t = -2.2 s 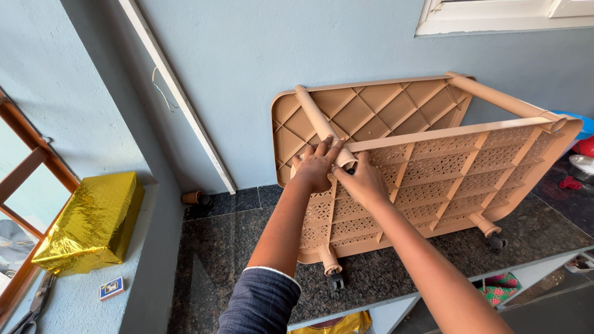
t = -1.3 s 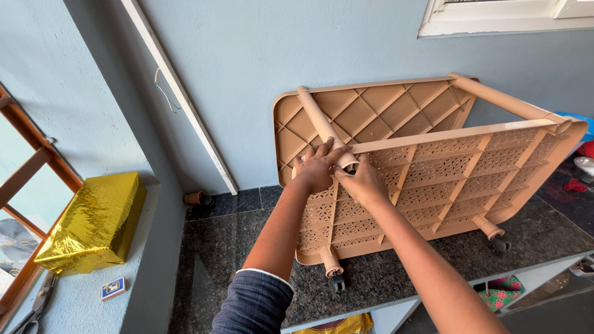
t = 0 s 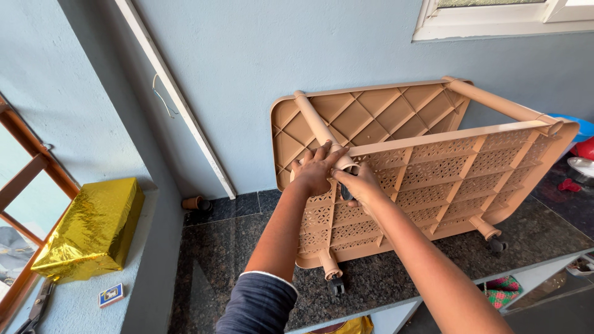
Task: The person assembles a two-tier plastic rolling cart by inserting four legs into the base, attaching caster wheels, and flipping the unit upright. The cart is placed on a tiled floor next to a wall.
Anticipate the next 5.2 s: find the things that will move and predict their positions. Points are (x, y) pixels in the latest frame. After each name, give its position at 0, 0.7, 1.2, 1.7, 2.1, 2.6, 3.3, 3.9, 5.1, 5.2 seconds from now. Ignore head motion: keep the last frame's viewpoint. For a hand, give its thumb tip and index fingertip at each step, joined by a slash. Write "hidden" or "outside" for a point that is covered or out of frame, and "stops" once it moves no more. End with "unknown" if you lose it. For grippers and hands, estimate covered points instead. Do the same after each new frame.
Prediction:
tan leg with black caster wheel: (348, 167) (344, 169) (343, 170) (343, 169) (341, 171) (341, 172) (340, 171) (341, 168) (335, 154) (335, 154)
left hand: (321, 185)/(347, 149) (329, 185)/(347, 152) (327, 186)/(346, 152) (325, 183)/(346, 151) (328, 186)/(346, 151) (325, 188)/(345, 151) (325, 185)/(345, 151) (327, 183)/(345, 150) (321, 169)/(322, 146) (322, 168)/(321, 145)
right hand: (333, 172)/(349, 170) (334, 183)/(357, 162) (331, 181)/(356, 159) (332, 179)/(355, 162) (335, 183)/(353, 162) (332, 184)/(353, 162) (333, 181)/(353, 162) (330, 179)/(356, 165) (333, 167)/(347, 147) (333, 168)/(348, 147)

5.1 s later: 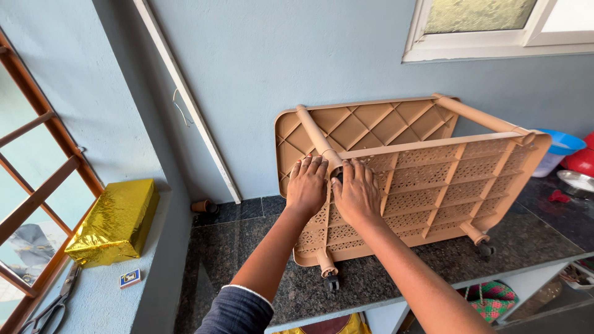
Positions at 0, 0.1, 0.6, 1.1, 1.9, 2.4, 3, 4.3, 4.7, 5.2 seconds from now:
left hand: (323, 181)/(323, 159) (324, 180)/(323, 159) (330, 178)/(320, 149) (311, 179)/(302, 148) (290, 178)/(278, 150) (283, 184)/(271, 153) (283, 191)/(271, 161) (268, 279)/(252, 256) (266, 304)/(248, 280) (264, 333)/(250, 314)
right hand: (334, 180)/(348, 161) (334, 180)/(349, 161) (332, 175)/(348, 152) (323, 170)/(337, 145) (292, 177)/(304, 149) (287, 177)/(299, 152) (285, 183)/(297, 159) (271, 274)/(275, 250) (270, 301)/(270, 277) (265, 318)/(266, 291)

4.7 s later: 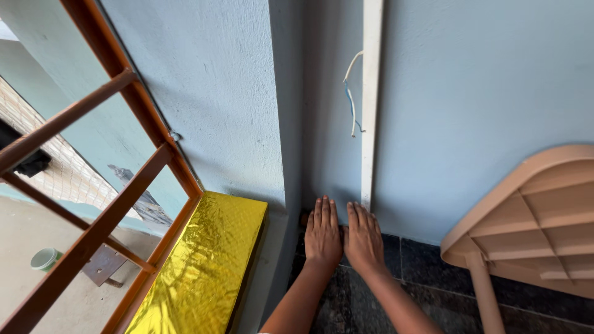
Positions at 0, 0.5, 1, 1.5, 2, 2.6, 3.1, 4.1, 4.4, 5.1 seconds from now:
tan leg with black caster wheel: (304, 220) (304, 220) (332, 239) (345, 239) (350, 227) (364, 200) (377, 158) (445, 83) (474, 79) (530, 72)
left hand: (342, 226)/(330, 198) (332, 250)/(323, 229) (334, 253)/(320, 234) (340, 260)/(324, 235) (339, 225)/(328, 221) (345, 181)/(338, 191) (348, 138)/(344, 151) (389, 77)/(384, 91) (408, 75)/(402, 88) (442, 70)/(434, 86)
right hand: (347, 225)/(353, 203) (336, 238)/(344, 215) (333, 247)/(336, 226) (343, 251)/(346, 226) (346, 240)/(351, 216) (354, 209)/(359, 183) (353, 169)/(372, 134) (409, 124)/(432, 94) (426, 124)/(453, 92) (462, 122)/(492, 89)

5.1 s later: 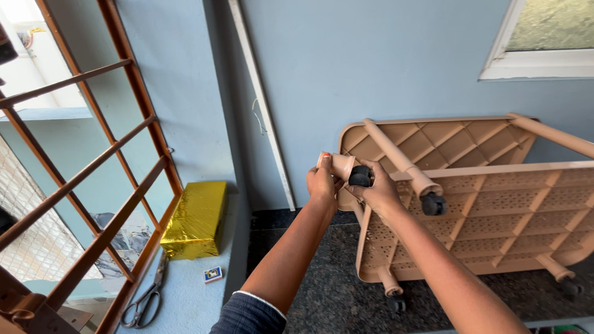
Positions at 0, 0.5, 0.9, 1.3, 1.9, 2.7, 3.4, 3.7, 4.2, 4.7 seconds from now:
tan leg with black caster wheel: (347, 169) (362, 164) (373, 164) (387, 164) (397, 166) (410, 178) (415, 178) (420, 178) (420, 178) (410, 176)
left hand: (325, 156)/(327, 165) (340, 148)/(340, 159) (351, 147)/(350, 157) (365, 147)/(362, 154) (376, 150)/(373, 158) (389, 160)/(387, 169) (395, 159)/(393, 171) (400, 160)/(393, 170) (402, 161)/(394, 171) (391, 158)/(387, 169)
right hand: (348, 191)/(362, 164) (362, 186)/(377, 158) (371, 184)/(384, 159) (384, 183)/(400, 158) (391, 185)/(408, 160) (405, 190)/(420, 175) (408, 190)/(426, 174) (409, 189)/(430, 171) (412, 190)/(432, 171) (402, 187)/(421, 165)

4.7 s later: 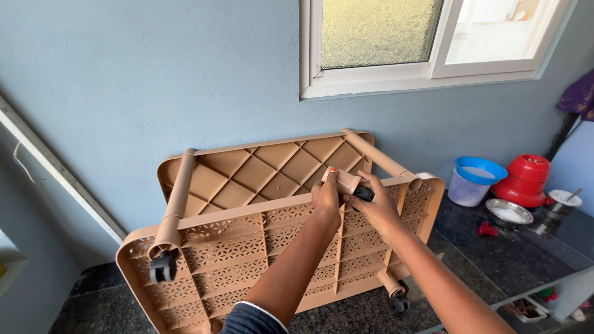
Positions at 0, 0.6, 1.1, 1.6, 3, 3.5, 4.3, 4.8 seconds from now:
tan leg with black caster wheel: (351, 185) (341, 184) (349, 187) (372, 199) (378, 210) (379, 209) (387, 212) (386, 212)
left hand: (331, 170)/(330, 180) (324, 169)/(325, 178) (334, 173)/(338, 178) (347, 193)/(345, 176) (363, 199)/(364, 182) (365, 201)/(367, 181) (372, 203)/(373, 183) (374, 203)/(376, 183)
right hand: (343, 198)/(359, 173) (339, 190)/(347, 178) (340, 195)/(346, 180) (363, 205)/(375, 194) (364, 215)/(380, 204) (366, 210)/(378, 205) (373, 213)/(387, 206) (377, 224)/(393, 201)

